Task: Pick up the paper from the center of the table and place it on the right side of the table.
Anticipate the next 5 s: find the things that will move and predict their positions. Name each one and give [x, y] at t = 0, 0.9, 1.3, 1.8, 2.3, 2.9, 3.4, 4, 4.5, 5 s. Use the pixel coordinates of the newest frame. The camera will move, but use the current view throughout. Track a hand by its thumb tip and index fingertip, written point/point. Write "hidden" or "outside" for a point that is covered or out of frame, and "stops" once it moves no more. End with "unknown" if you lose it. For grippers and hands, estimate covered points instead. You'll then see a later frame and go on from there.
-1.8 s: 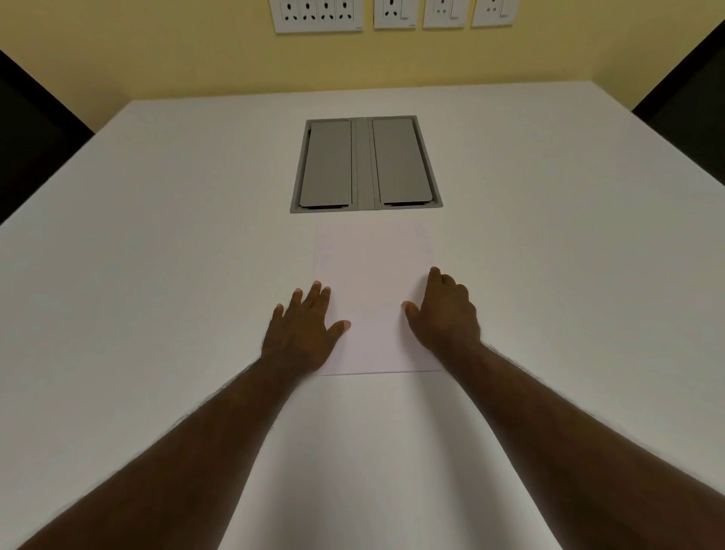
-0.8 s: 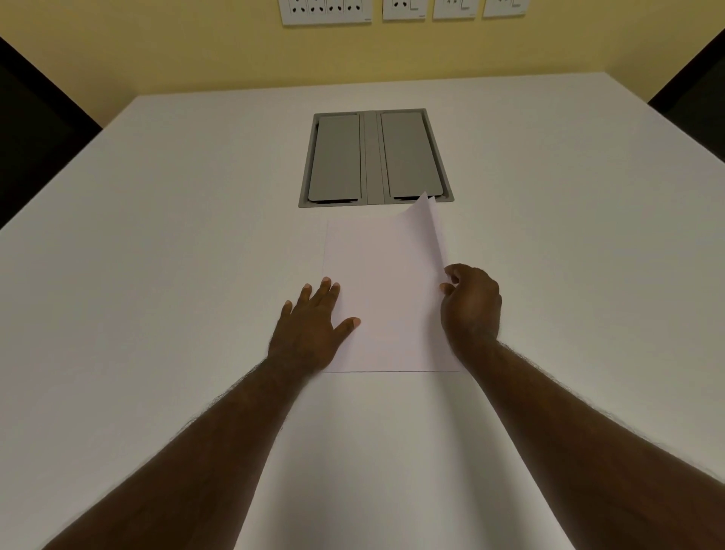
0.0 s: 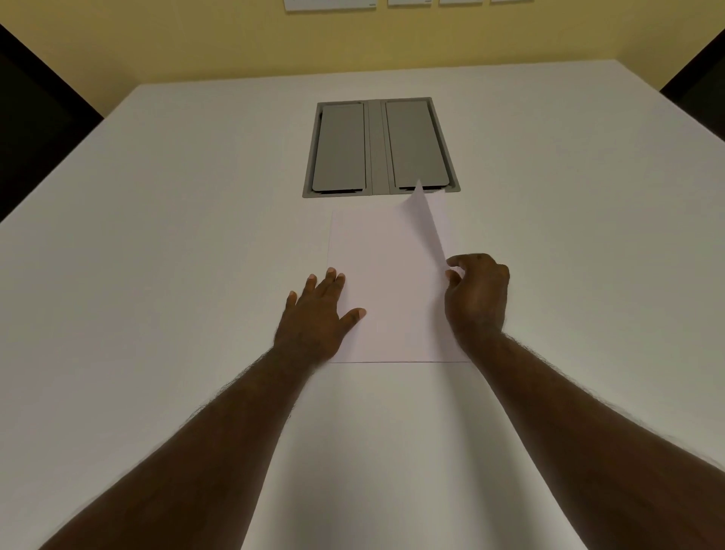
white paper sheet: [393, 281] [395, 265] [391, 236] outside hidden outside outside outside stops
left hand: [359, 306]/[338, 270] [319, 265]/[289, 246] [264, 246]/[269, 233] [356, 491]/[355, 441] unknown
right hand: [461, 273]/[454, 259] [461, 265]/[466, 256] [506, 235]/[511, 219] outside unknown

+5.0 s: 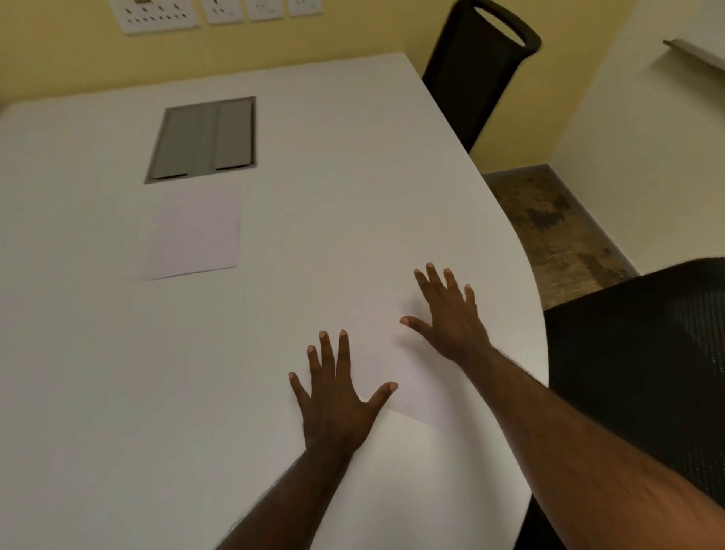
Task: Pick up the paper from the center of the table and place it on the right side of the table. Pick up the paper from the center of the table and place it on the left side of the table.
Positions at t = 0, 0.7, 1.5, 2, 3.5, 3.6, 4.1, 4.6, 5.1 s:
white paper sheet: [196, 229] [196, 229] [196, 229] [196, 229] [183, 223] [176, 211] [88, 184] outside outside
left hand: [391, 377]/[335, 328] outside [114, 238]/[87, 205] [166, 256]/[154, 232] [162, 255]/[144, 233] [149, 243]/[127, 227] [33, 202]/[46, 207] outside outside
right hand: [402, 316]/[420, 270] [135, 254]/[167, 195] [185, 237]/[198, 199] [208, 246]/[228, 217] [218, 220]/[222, 220] [213, 212]/[214, 210] [156, 197]/[159, 191] [49, 256]/[55, 242] outside

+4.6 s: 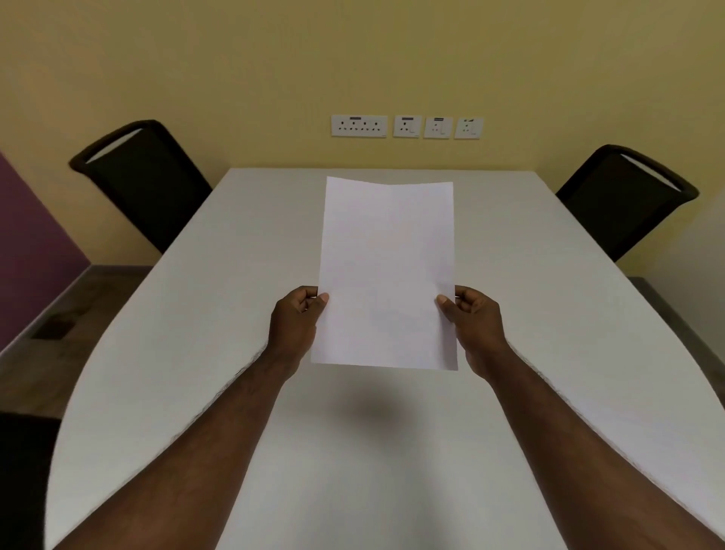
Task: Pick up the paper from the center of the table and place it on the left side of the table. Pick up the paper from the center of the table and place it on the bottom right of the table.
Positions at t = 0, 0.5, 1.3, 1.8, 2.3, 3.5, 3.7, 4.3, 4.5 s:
white paper sheet: [386, 274] [302, 391] [168, 433] [164, 443] [168, 441] [168, 441] [168, 441] hidden hidden
left hand: [324, 295]/[330, 296] [216, 409]/[222, 414] [144, 406]/[148, 407] [154, 429]/[159, 395] [157, 465]/[173, 414] [338, 349]/[313, 290] [377, 321]/[345, 271] [381, 290]/[359, 260] [378, 293]/[360, 266]
right hand: [439, 301]/[437, 292] [362, 394]/[375, 363] [207, 457]/[253, 415] [199, 474]/[244, 439] [200, 466]/[249, 434] [404, 335]/[437, 295] [428, 316]/[459, 277] [419, 290]/[440, 262] [411, 296]/[429, 270]

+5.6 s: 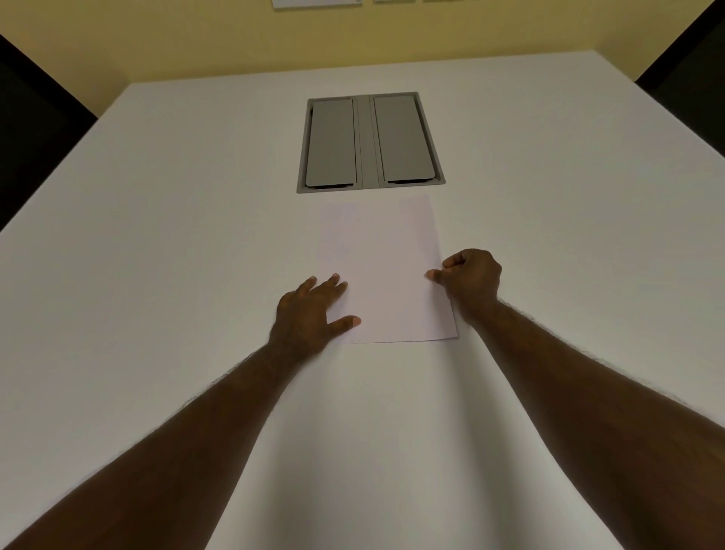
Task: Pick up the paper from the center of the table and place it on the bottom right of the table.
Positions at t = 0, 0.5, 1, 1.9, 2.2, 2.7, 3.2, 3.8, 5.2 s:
white paper sheet: [383, 269] [382, 267] [385, 252] hidden hidden hidden hidden hidden outside
right hand: [427, 274]/[445, 272] [434, 267]/[437, 254] [436, 259]/[437, 246] unknown

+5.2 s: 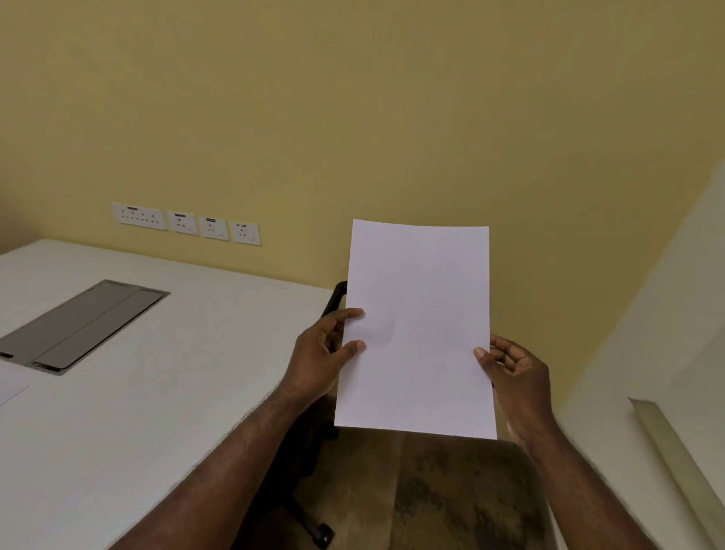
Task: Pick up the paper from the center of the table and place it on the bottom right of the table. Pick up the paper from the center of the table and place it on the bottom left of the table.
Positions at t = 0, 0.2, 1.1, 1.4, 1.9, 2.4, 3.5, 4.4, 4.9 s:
white paper sheet: [418, 329] [401, 295] [238, 286] [218, 305] [223, 350] [227, 356] stops
left hand: [362, 344]/[363, 314] [361, 310]/[358, 286] [220, 308]/[205, 293] [205, 325]/[188, 314] [212, 365]/[191, 360] [218, 372]/[196, 372] [224, 357]/[194, 369] [192, 308]/[150, 298] [121, 386]/[18, 390]
right hand: [475, 352]/[483, 335] [450, 305]/[453, 293] [270, 270]/[266, 264] [248, 288]/[242, 281] [245, 328]/[238, 326] [246, 338]/[239, 332] [248, 340]/[237, 331] [203, 284]/[183, 264] [114, 349]/[54, 314]

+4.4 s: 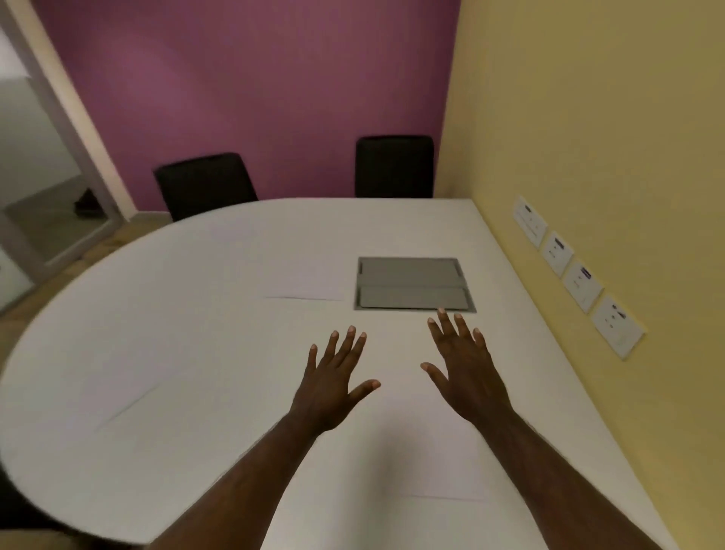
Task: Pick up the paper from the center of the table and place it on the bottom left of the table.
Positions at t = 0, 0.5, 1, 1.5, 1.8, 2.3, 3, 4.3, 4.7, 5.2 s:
left hand: [377, 379]/[362, 331] [63, 450]/outside outside unknown
right hand: [425, 363]/[434, 321] [177, 385]/[159, 318] outside outside outside outside outside [117, 208]/[130, 202] [159, 228]/[172, 225] [239, 264]/[251, 262]

